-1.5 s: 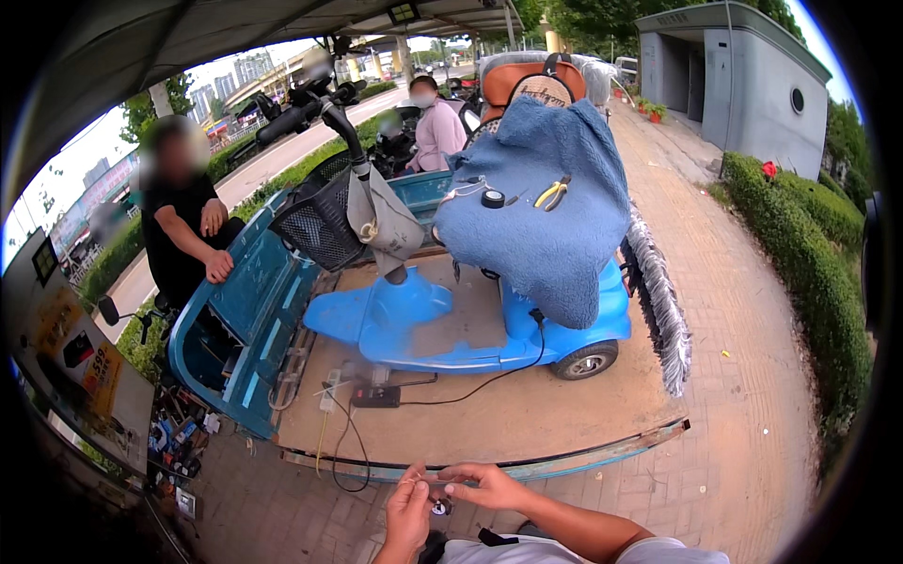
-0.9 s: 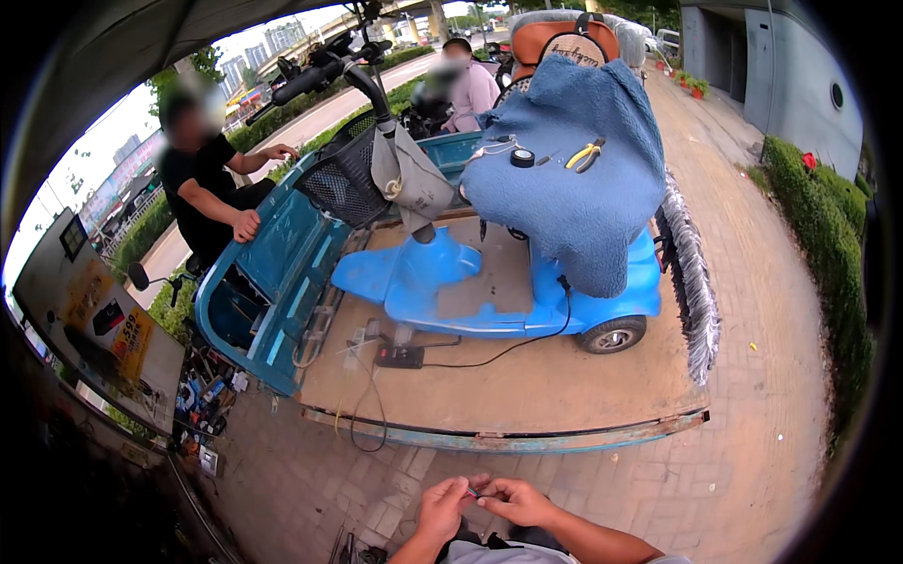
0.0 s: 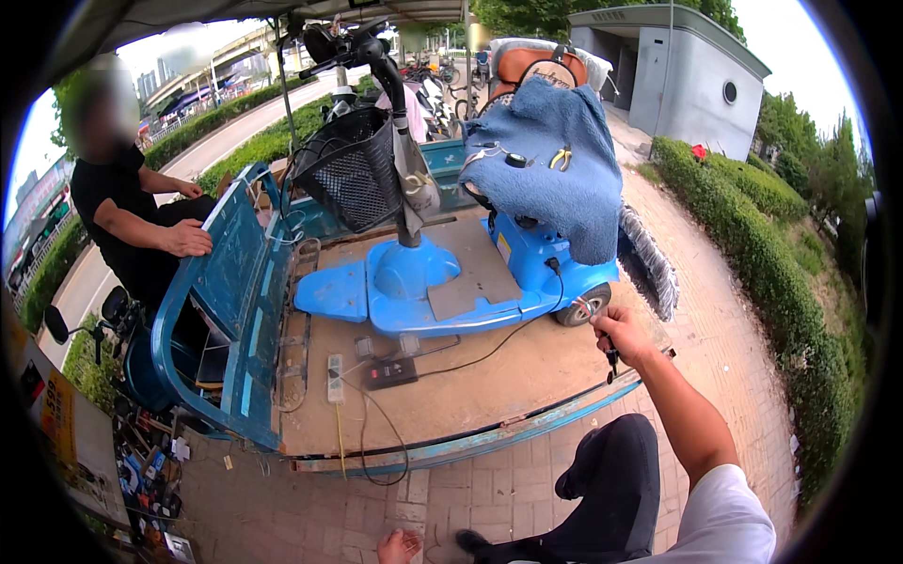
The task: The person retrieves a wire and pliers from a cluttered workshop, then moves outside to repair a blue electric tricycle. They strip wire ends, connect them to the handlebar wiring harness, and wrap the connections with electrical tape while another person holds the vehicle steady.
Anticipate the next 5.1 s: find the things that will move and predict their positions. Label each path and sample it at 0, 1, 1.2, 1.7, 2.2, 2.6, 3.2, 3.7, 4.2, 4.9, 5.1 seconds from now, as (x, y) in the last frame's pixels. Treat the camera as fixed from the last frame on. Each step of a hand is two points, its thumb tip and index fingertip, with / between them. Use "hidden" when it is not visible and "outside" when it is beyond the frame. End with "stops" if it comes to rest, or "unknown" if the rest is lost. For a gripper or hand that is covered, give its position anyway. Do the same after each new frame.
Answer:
black key switch with short wires: (610, 354) (478, 379) (481, 365) (483, 199) (418, 85) (410, 68) (401, 69) (534, 160) (551, 218) (543, 180) (543, 180)
multicolored wiring harness: hidden hidden hidden (337, 39) (337, 39) (337, 39) (337, 39) (337, 39) (329, 53) stops
left hand: (396, 528)/(408, 529) (358, 46)/(356, 34) (308, 51)/(312, 52) (343, 96)/(345, 94) (408, 34)/(399, 45) (388, 28)/(390, 34) (373, 36)/(369, 40) (327, 43)/(328, 40) (320, 51)/(317, 61) (326, 58)/(320, 67) (325, 60)/(319, 66)
right hand: (592, 320)/(598, 326) (475, 345)/(472, 355) (463, 334)/(465, 341) (481, 158)/(477, 163) (418, 48)/(416, 50) (404, 36)/(397, 38) (393, 36)/(392, 42) (519, 146)/(523, 147) (552, 190)/(555, 193) (403, 69)/(408, 72) (341, 54)/(344, 63)

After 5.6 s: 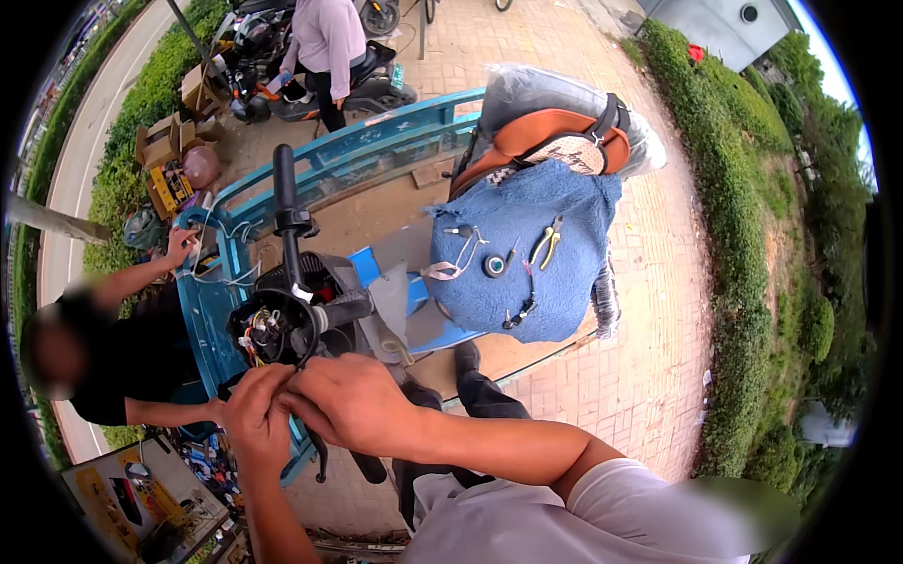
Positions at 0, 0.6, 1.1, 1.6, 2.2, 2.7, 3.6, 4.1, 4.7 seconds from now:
black key switch with short wires: (522, 312) (522, 312) (522, 312) (522, 312) (522, 312) (522, 312) (522, 312) (522, 321) (322, 418)
yellow-handled pliers: (547, 241) (546, 239) (590, 271) (343, 387) (327, 396) (357, 417) (563, 255) stops
left hand: (285, 391)/(285, 371) (281, 411)/(278, 397) (294, 375)/(295, 365) (294, 381)/(299, 372) (295, 390)/(297, 378) (309, 392)/(279, 390) (261, 405)/(261, 396) (288, 406)/(282, 398) (296, 380)/(295, 372)
right hand: (296, 405)/(299, 389) (522, 248)/(541, 254) (567, 287)/(571, 289) (394, 408)/(368, 377) (383, 412)/(361, 383) (382, 427)/(366, 395) (543, 280)/(555, 272) (534, 298)/(534, 297) (324, 395)/(330, 393)

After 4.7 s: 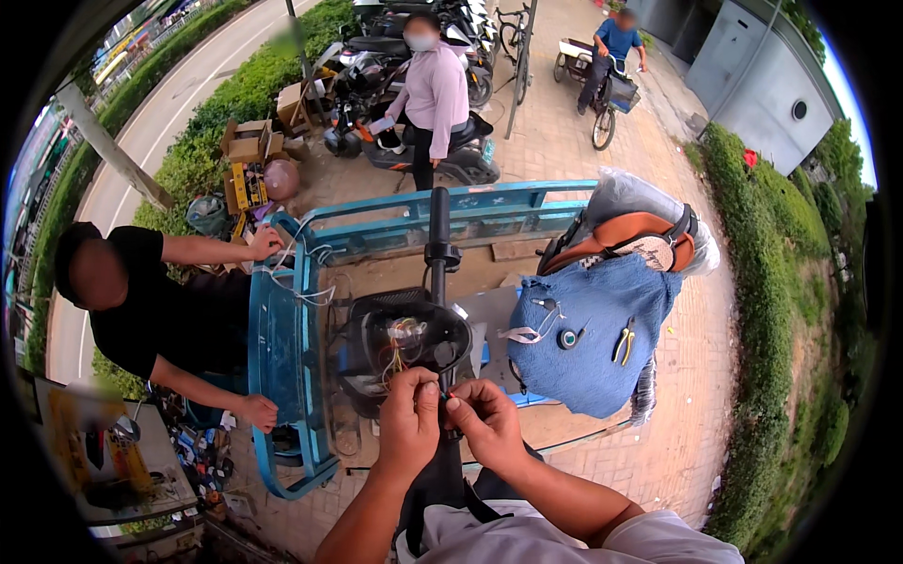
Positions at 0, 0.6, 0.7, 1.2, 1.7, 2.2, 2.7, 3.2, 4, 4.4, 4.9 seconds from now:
black key switch with short wires: (451, 420) (469, 427) (462, 429) (447, 437) (436, 431) (440, 442) (445, 454) (449, 465) (438, 468) stops
multicolored wiring harness: (397, 358) (395, 357) (398, 358) (397, 361) (395, 358) (394, 360) (394, 361) (400, 376) stops
left hand: (430, 385)/(428, 378) (417, 400)/(419, 393) (419, 401)/(424, 393) (434, 400)/(432, 389) (419, 401)/(412, 376) (419, 400)/(419, 385) (418, 411)/(417, 401) (406, 432)/(416, 423) (417, 421)/(423, 419) stops
right hand: (451, 403)/(454, 403) (472, 391)/(473, 391) (462, 394)/(464, 392) (456, 404)/(456, 404) (437, 400)/(440, 396) (436, 404)/(439, 399) (437, 419)/(439, 408) (429, 415)/(422, 424) (434, 426)/(432, 421) (435, 425)/(434, 416) (430, 425)/(426, 413)

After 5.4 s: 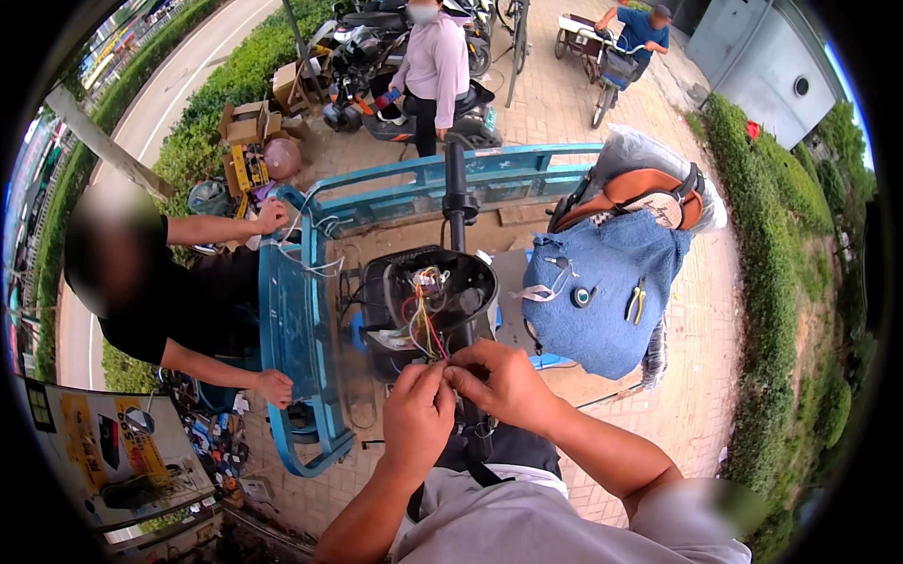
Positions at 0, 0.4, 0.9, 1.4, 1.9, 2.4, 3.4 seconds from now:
left hand: (445, 381)/(446, 363) (447, 384)/(452, 367) (443, 382)/(445, 366) (445, 385)/(448, 368) (444, 381)/(446, 365) (445, 380)/(447, 367) (427, 374)/(428, 365)
right hand: (454, 376)/(456, 366) (461, 364)/(469, 379) (478, 380)/(453, 361) (463, 373)/(459, 382) (455, 371)/(464, 373) (456, 367)/(455, 388) (461, 391)/(455, 366)

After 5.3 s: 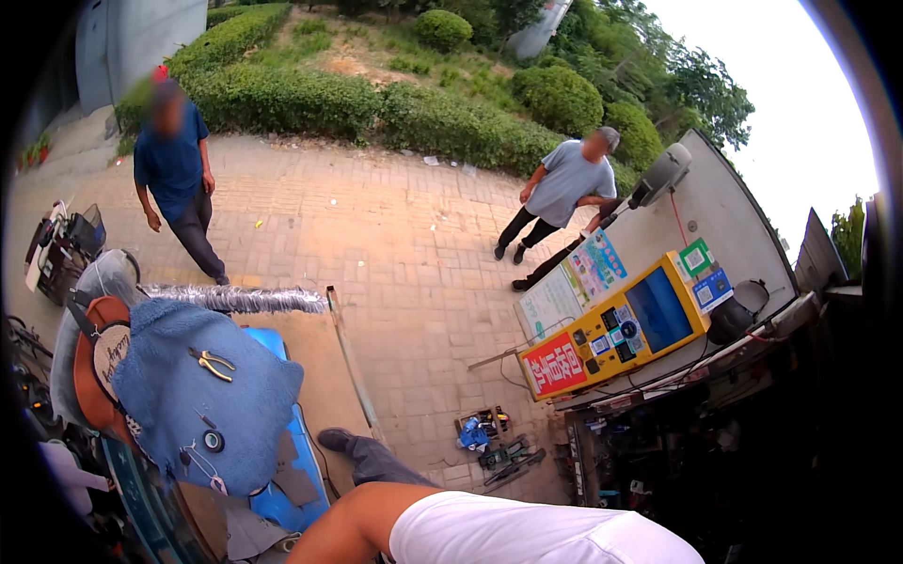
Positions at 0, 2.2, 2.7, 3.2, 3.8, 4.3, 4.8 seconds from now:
roll of black electrical tape: (213, 440) (213, 440) (213, 440) (213, 440) (213, 440) (213, 440) (206, 480)

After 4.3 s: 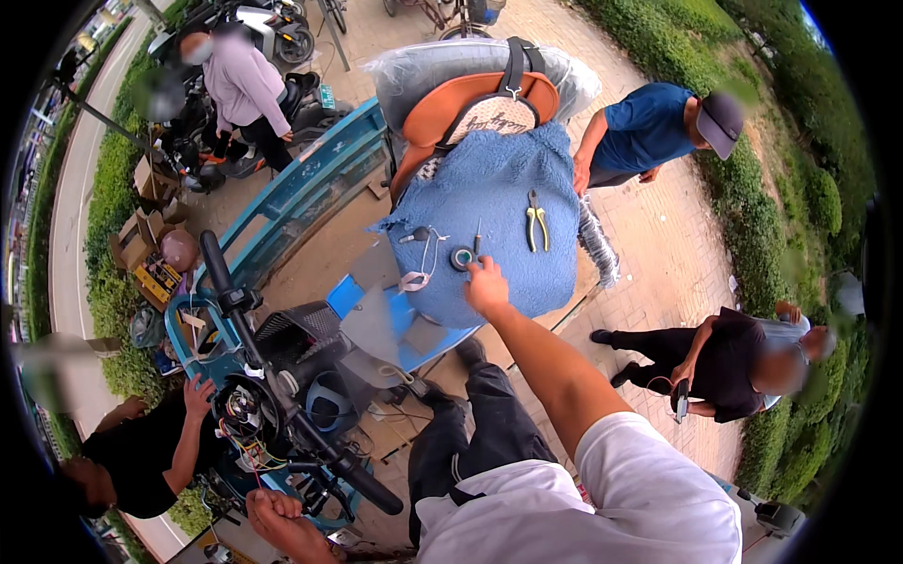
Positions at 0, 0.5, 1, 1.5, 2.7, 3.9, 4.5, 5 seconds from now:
black key switch with short wires: (316, 506) (352, 522) hidden hidden hidden hidden hidden hidden
roll of black electrical tape: (461, 258) (441, 283) (367, 455) (358, 480) (338, 470) (300, 447) (339, 484) (325, 478)
multicolored wiring harness: (251, 451) (265, 467) (264, 457) (264, 451) (260, 447) (261, 478) (271, 458) (273, 450)
left hand: (258, 492)/(269, 506) (310, 516)/(301, 509) (349, 505)/(334, 492) (359, 503)/(335, 490) (334, 497)/(313, 495) (307, 485)/(298, 489) (341, 503)/(330, 505) (321, 509)/(313, 502)
right hand: (469, 283)/(470, 270) (451, 305)/(447, 291) (405, 468)/(386, 462) (391, 497)/(370, 485) (335, 476)/(332, 468) (301, 475)/(292, 466) (349, 498)/(335, 493) (316, 479)/(322, 470)

